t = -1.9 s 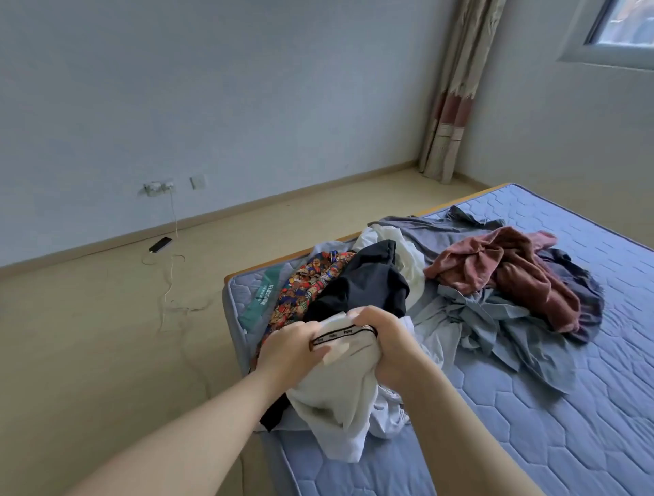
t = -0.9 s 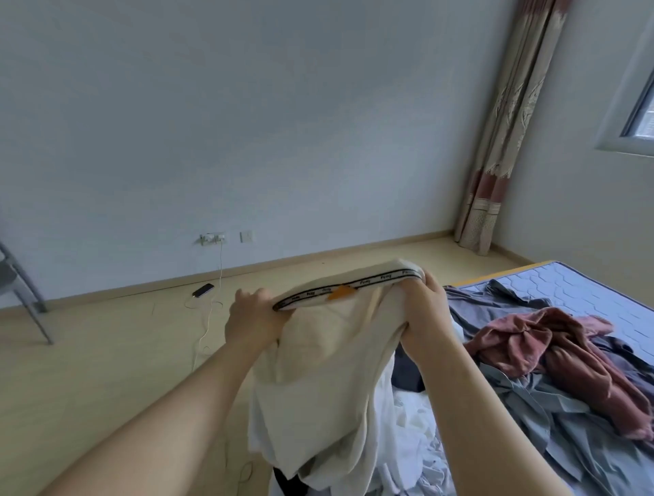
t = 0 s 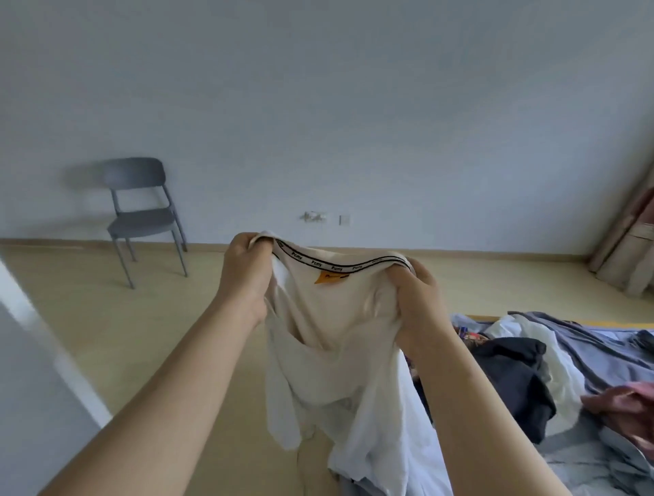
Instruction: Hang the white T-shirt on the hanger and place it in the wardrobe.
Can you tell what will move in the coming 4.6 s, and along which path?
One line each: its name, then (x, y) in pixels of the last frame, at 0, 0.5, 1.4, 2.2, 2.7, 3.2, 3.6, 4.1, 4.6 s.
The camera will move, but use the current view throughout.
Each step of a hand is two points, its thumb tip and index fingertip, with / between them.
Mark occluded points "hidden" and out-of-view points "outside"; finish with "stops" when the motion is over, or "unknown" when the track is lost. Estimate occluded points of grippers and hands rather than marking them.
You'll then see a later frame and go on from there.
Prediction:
white printed T-shirt: (342, 368) (49, 422) hidden hidden hidden hidden hidden hidden hidden
left hand: (263, 235)/(270, 236) outside unknown
right hand: (385, 274)/(380, 271) (123, 252)/(95, 248) unknown

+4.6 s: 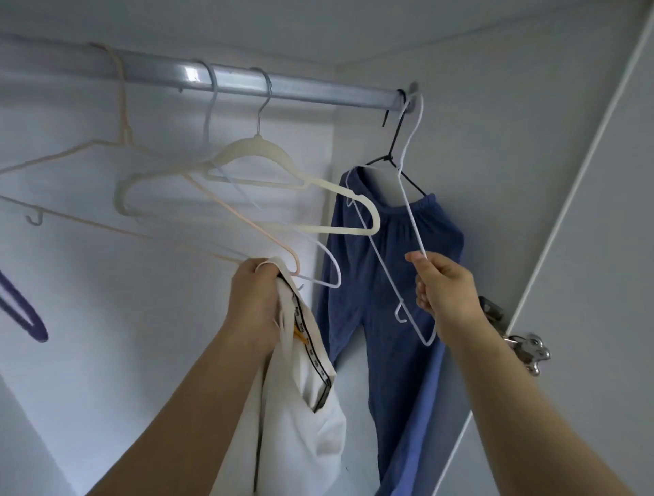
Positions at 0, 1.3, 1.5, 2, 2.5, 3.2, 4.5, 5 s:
white printed T-shirt: (286, 404) outside outside outside outside outside outside outside
white wire hanger: (401, 245) outside outside outside outside outside outside outside
left hand: (278, 269)/(285, 262) (633, 412)/(553, 309) (622, 389)/(576, 308) outside (458, 344)/(467, 351) (570, 376)/(598, 405) outside/(640, 444) (604, 380)/(543, 369)

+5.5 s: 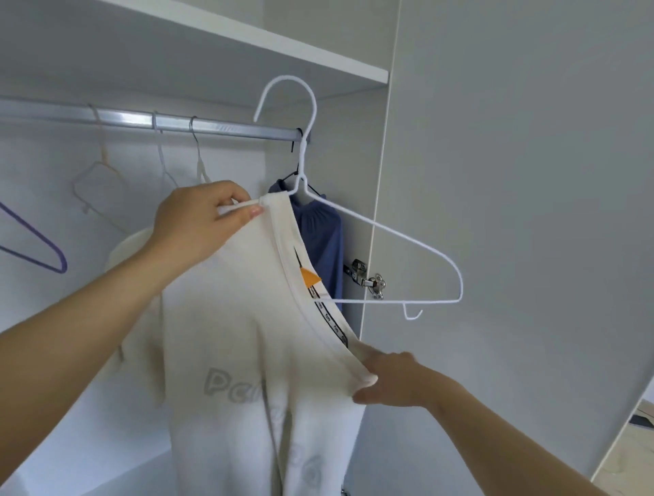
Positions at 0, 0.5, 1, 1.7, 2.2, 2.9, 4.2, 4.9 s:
white printed T-shirt: (250, 353) (268, 374) (293, 394) (321, 398) (328, 400) (347, 406) (360, 396) (351, 384)
white wire hanger: (301, 240) (270, 272) (312, 287) (344, 291) (368, 294) (389, 295) (388, 279) (384, 283)
left hand: (263, 203)/(248, 205) (233, 239)/(215, 248) (270, 265)/(256, 269) (305, 272)/(291, 281) (328, 281)/(309, 289) (319, 288)/(320, 272) (292, 267)/(283, 275) (287, 245)/(288, 248)
right hand: (352, 393)/(343, 361) (391, 331)/(389, 332) (379, 312)/(373, 311) (378, 291)/(391, 295) (361, 255)/(375, 288) (392, 258)/(401, 289) (393, 258)/(426, 287) (386, 275)/(399, 296)

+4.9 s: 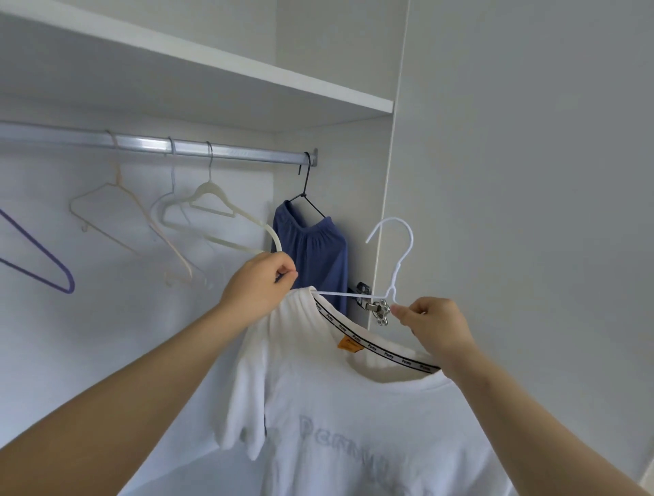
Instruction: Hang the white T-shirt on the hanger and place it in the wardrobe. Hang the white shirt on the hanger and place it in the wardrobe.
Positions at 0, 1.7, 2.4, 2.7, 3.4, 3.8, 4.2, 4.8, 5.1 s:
white printed T-shirt: (353, 414) (276, 264) (288, 321) (288, 321) (288, 321) (288, 321) hidden hidden hidden
white wire hanger: (386, 312) (273, 196) (272, 159) (272, 159) hidden hidden hidden hidden hidden
cream plastic hanger: (217, 218) (243, 217) (226, 207) (226, 207) hidden hidden hidden hidden hidden
left hand: (290, 270)/(291, 272) (232, 165)/(232, 144) (295, 177)/(295, 168) (351, 229)/(353, 224) (453, 465)/(463, 472) outside outside unknown
right hand: (389, 302)/(403, 324) (279, 201)/(274, 203) (307, 192)/(305, 192) (362, 238)/(360, 238) (473, 489)/(470, 489) outside unknown

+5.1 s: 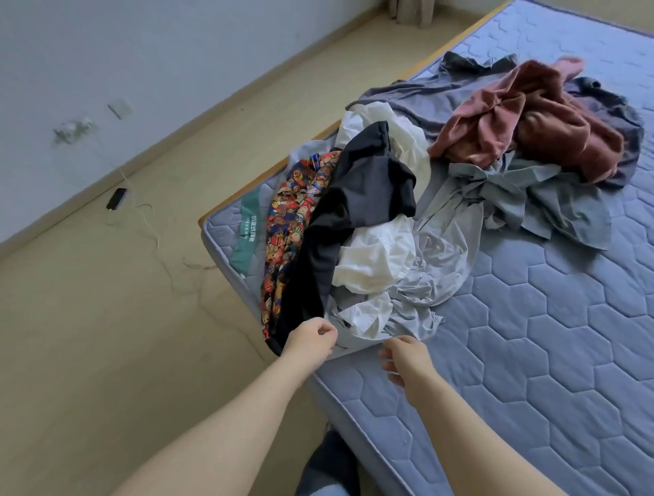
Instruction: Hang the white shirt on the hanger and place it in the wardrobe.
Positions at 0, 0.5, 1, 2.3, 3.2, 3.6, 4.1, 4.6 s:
white collared shirt: (374, 261) (371, 268) (370, 266) (518, 76) (373, 325) (427, 258) (311, 348) (363, 217)
left hand: (332, 330)/(339, 336) (344, 322)/(343, 305) (343, 306)/(345, 306) unknown
right hand: (389, 346)/(384, 347) (377, 334)/(374, 331) (376, 328)/(378, 323) unknown

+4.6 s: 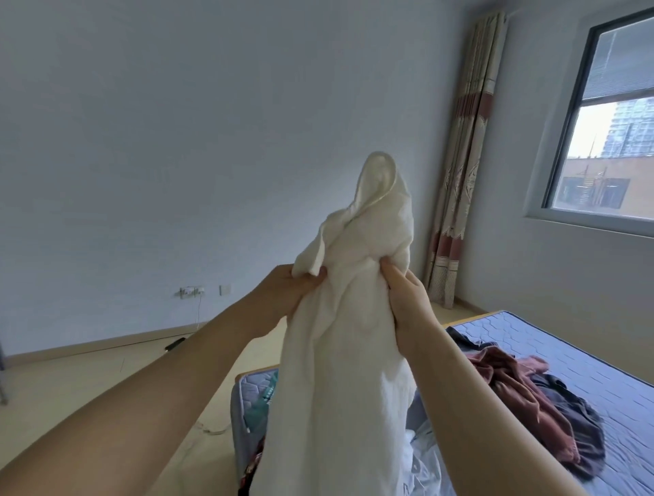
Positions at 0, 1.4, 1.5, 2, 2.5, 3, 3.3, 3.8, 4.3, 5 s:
white collared shirt: (342, 343) (96, 454) outside hidden hidden hidden hidden hidden hidden hidden
left hand: (327, 271)/(330, 277) (66, 256)/(67, 272) outside unknown
right hand: (377, 256)/(367, 259) (76, 318)/(78, 330) outside unknown

